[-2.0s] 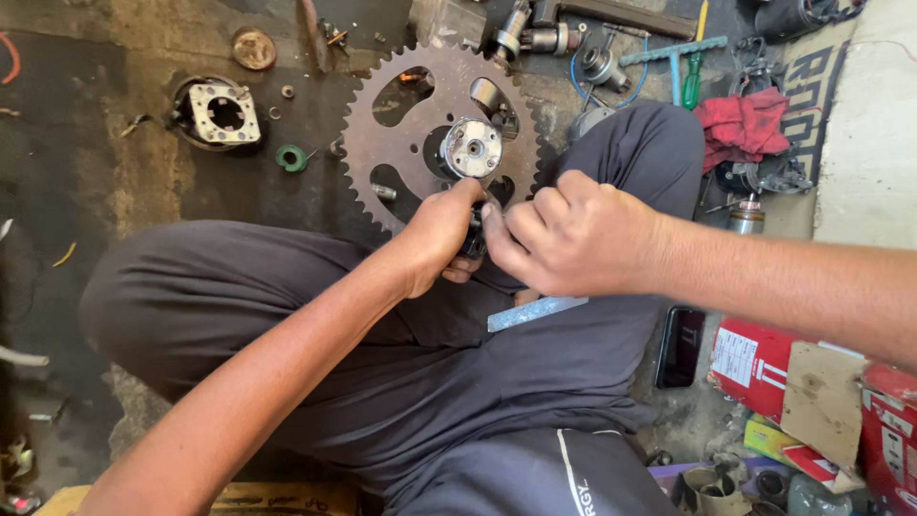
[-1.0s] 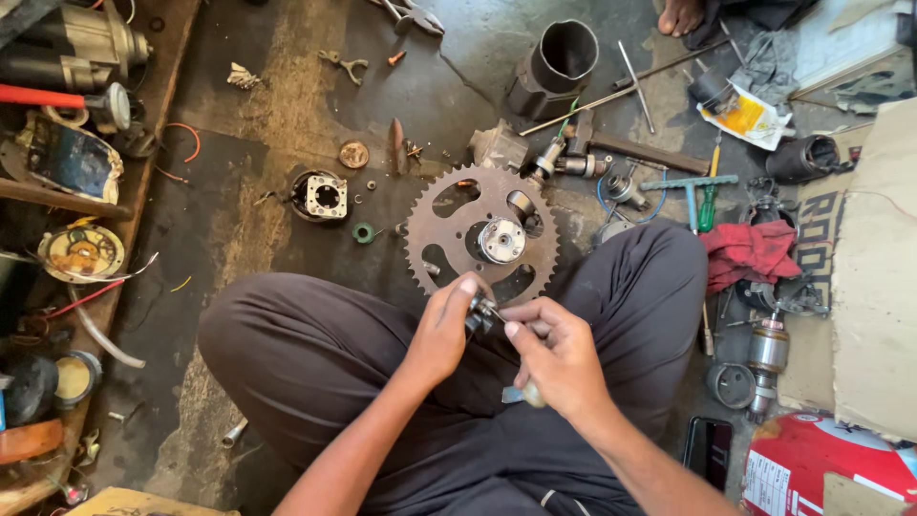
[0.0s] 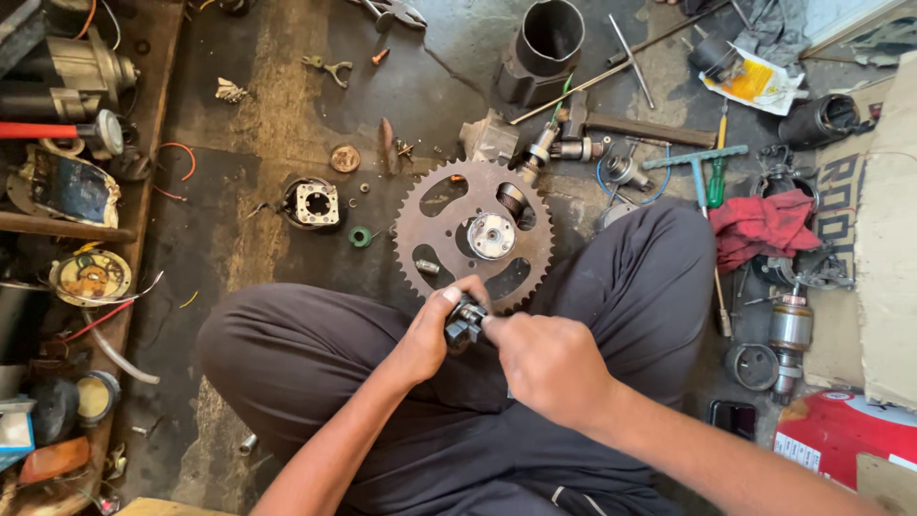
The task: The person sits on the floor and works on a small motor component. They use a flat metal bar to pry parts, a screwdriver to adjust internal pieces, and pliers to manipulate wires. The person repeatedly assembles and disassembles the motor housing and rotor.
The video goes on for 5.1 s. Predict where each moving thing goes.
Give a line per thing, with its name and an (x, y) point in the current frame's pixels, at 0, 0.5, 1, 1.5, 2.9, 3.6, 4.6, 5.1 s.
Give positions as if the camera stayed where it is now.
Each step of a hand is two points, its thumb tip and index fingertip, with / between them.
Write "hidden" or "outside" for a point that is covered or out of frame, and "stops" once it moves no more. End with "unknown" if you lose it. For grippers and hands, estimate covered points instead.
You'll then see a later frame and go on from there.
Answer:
black round solenoid cap: (463, 321) (466, 327) (466, 328) (478, 329) (475, 322) (476, 318) (482, 318) (471, 322)
thin screwdriver with pale wooden handle: (490, 321) (532, 378) (492, 329) (515, 373) (523, 346) (518, 363) (534, 349) (519, 365)
left hand: (453, 288)/(480, 317) (460, 290)/(481, 320) (460, 292)/(479, 323) (475, 296)/(486, 323) (467, 286)/(495, 313) (470, 287)/(493, 311) (456, 281)/(492, 310) (452, 289)/(487, 314)
right hand: (502, 337)/(495, 324) (503, 328)/(498, 322) (502, 362)/(499, 354) (515, 331)/(528, 324) (506, 345)/(499, 319) (497, 348)/(501, 321) (505, 341)/(502, 318) (491, 351)/(493, 323)

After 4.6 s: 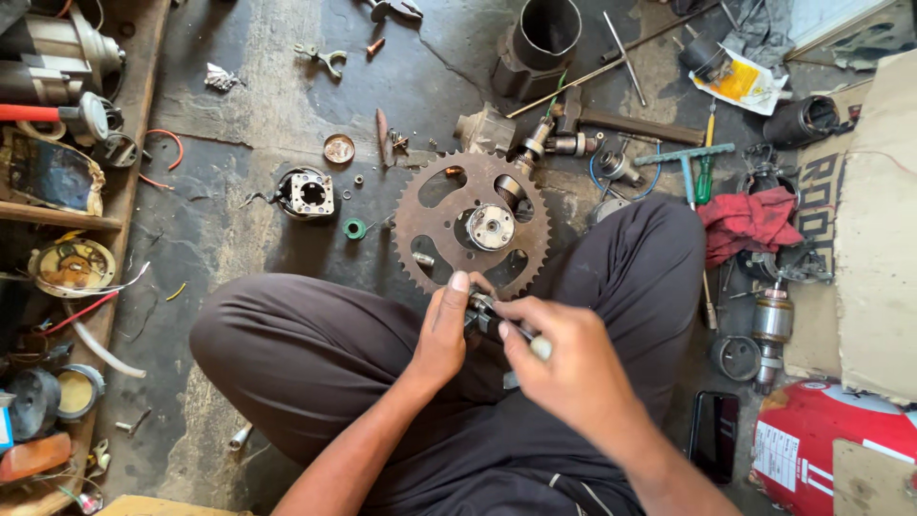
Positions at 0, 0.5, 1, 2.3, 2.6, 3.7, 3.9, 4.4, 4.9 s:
black round solenoid cap: (480, 311) (469, 315) (467, 312) (456, 314) (463, 319) (494, 331) (488, 337) (487, 321) (504, 322)
thin screwdriver with pale wooden handle: (533, 341) (519, 357) (515, 372) (584, 376) (552, 364) (571, 341) (541, 372) (573, 332) (582, 364)
left hand: (455, 274)/(488, 303) (451, 282)/(485, 307) (438, 289)/(484, 312) (425, 264)/(484, 315) (429, 264)/(492, 320) (494, 316)/(507, 337) (478, 299)/(504, 330) (517, 328)/(515, 319) (532, 310)/(532, 324)
right hand: (505, 333)/(501, 311) (491, 343)/(493, 316) (482, 352)/(490, 324) (549, 359)/(547, 336) (519, 346)/(517, 326) (533, 349)/(512, 329) (520, 352)/(511, 325) (543, 330)/(529, 325) (554, 355)/(554, 340)

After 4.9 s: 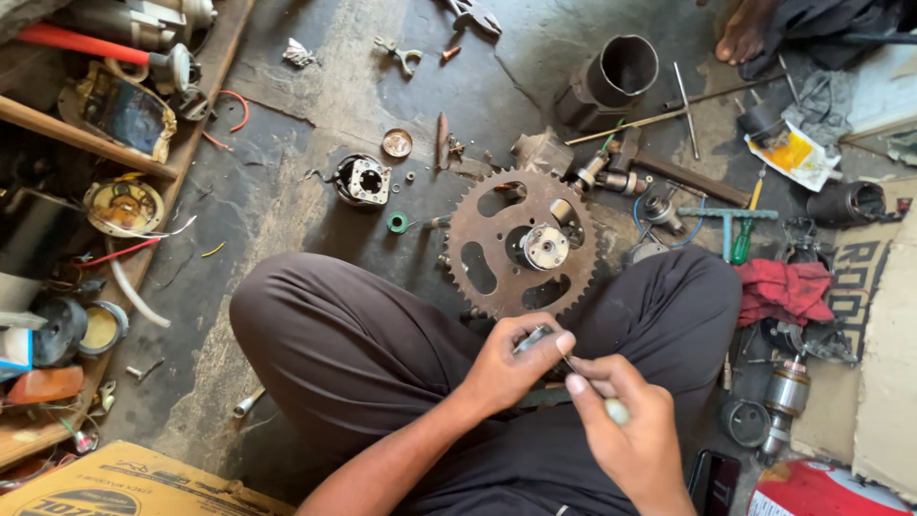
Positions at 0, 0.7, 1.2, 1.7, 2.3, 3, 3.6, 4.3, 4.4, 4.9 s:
black round solenoid cap: (534, 344) (538, 341) (533, 345) (520, 341) (438, 335) (551, 376) (569, 373) (565, 414) (568, 418) (558, 401)
thin screwdriver with pale wooden handle: (605, 400) (606, 394) (599, 405) (558, 415) (691, 492) (665, 470) (652, 475) (639, 470) (644, 462) (630, 456)
left hand: (565, 338)/(560, 351) (564, 338)/(558, 347) (556, 345)/(554, 349) (529, 335)/(539, 343) (404, 289)/(463, 318) (517, 302)/(584, 384) (552, 327)/(597, 372) (583, 462)/(591, 416) (577, 463)/(587, 421) (562, 441)/(580, 410)
right hand: (578, 385)/(580, 371) (571, 376)/(573, 375) (566, 388)/(560, 388) (549, 389)/(539, 386) (662, 452)/(669, 431) (634, 443)/(639, 416) (636, 438)/(633, 408) (602, 464)/(594, 394) (619, 465)/(593, 394) (592, 439)/(588, 372)

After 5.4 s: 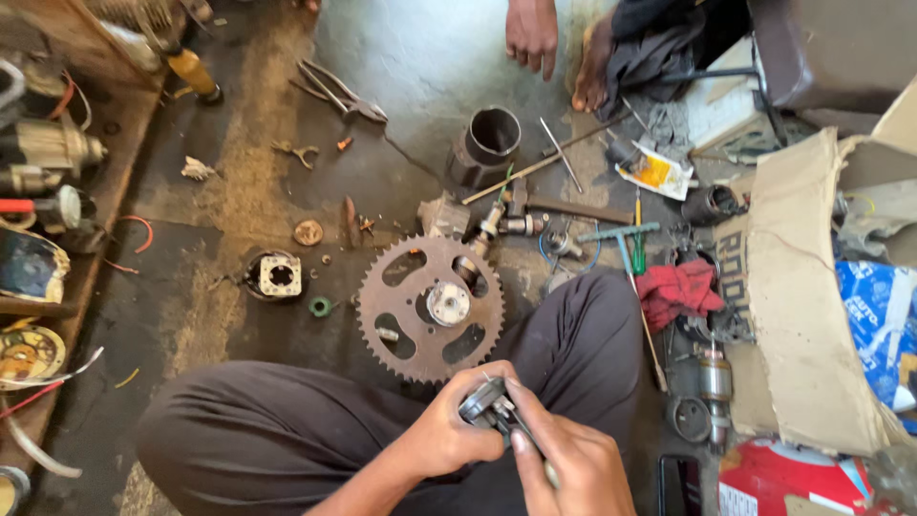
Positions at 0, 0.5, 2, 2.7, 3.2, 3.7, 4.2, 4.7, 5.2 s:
black round solenoid cap: (489, 404) (473, 372) (488, 395) (490, 380) (491, 377) (490, 373) (440, 343) (450, 354) (462, 361)
thin screwdriver with pale wooden handle: (545, 462) (550, 418) (547, 425) (551, 419) (553, 415) (552, 417) (605, 406) (551, 420) (547, 413)
left hand: (500, 445)/(509, 406) (484, 409)/(500, 378) (493, 435)/(507, 397) (498, 408)/(509, 375) (496, 403)/(497, 369) (503, 409)/(510, 377) (438, 385)/(462, 352) (447, 399)/(477, 368) (472, 397)/(488, 370)
right hand: (525, 435)/(521, 382) (514, 397)/(506, 369) (534, 415)/(512, 391) (525, 395)/(499, 369) (537, 398)/(509, 372) (537, 394)/(511, 361) (583, 398)/(568, 366) (525, 399)/(523, 374) (520, 392)/(516, 370)

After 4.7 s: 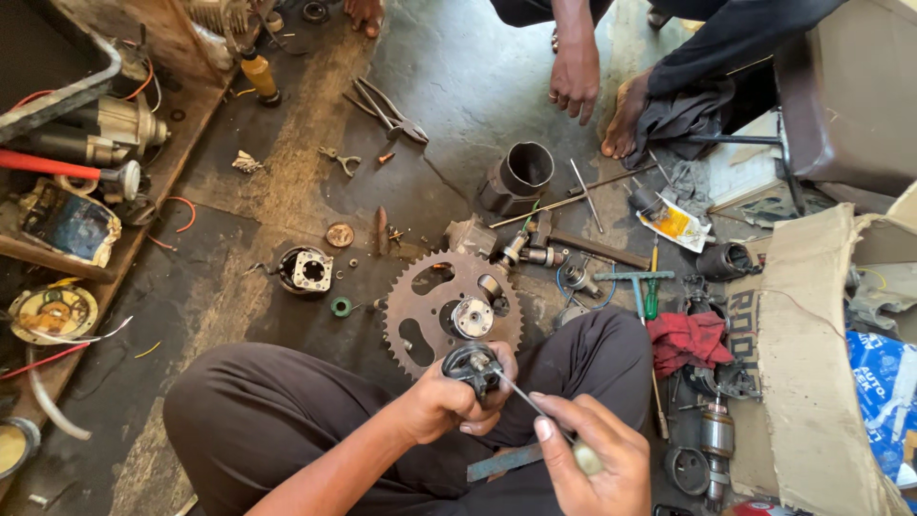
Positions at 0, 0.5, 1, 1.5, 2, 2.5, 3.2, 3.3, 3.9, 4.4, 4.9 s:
black round solenoid cap: (473, 368) (481, 377) (501, 388) (403, 335) (436, 356) (464, 360) (462, 359) (454, 353) (391, 314) (411, 323) (423, 334)
thin screwdriver with pale wooden handle: (570, 441) (564, 436) (555, 434) (627, 467) (515, 444) (507, 440) (501, 433) (499, 439) (542, 504) (520, 492) (520, 492)
left hand: (466, 411)/(497, 385) (488, 414)/(505, 390) (521, 381)/(519, 397) (363, 289)/(423, 336) (425, 320)/(464, 355) (468, 364)/(483, 346) (468, 367)/(483, 346) (471, 373)/(485, 350) (360, 283)/(419, 303) (385, 294)/(427, 316) (395, 306)/(441, 331)
right hand: (541, 422)/(542, 397) (535, 415)/(534, 392) (532, 414)/(533, 391) (602, 450)/(606, 428) (492, 426)/(492, 407) (482, 421)/(484, 404) (478, 417)/(474, 418) (477, 419)/(474, 419) (534, 486)/(531, 468) (495, 347)/(486, 324) (509, 349)/(489, 331)

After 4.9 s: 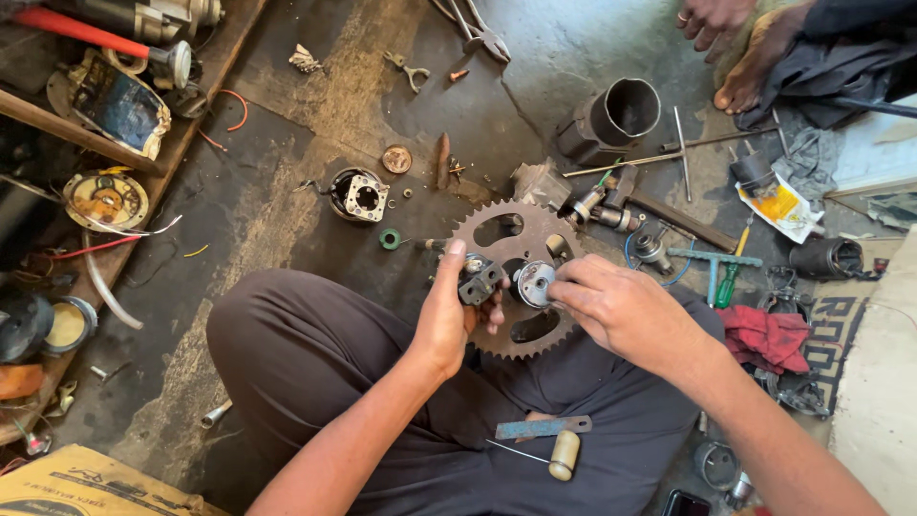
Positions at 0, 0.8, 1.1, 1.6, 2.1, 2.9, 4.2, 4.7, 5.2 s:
black round solenoid cap: (479, 280) (503, 280) (506, 282) (507, 286) (509, 286) (499, 284) (571, 232) (555, 229) (549, 232)
left hand: (454, 245)/(498, 279) (474, 246)/(519, 271) (479, 246)/(523, 272) (480, 250)/(522, 276) (480, 253)/(521, 279) (474, 250)/(514, 275) (539, 267)/(534, 250) (533, 311)/(548, 245) (538, 317)/(533, 263)
right hand: (572, 314)/(555, 292) (581, 315)/(558, 292) (581, 312)/(562, 291) (578, 319)/(562, 291) (577, 330)/(561, 306) (600, 296)/(609, 289) (549, 250)/(575, 199) (536, 249)/(552, 190) (519, 245)/(553, 188)

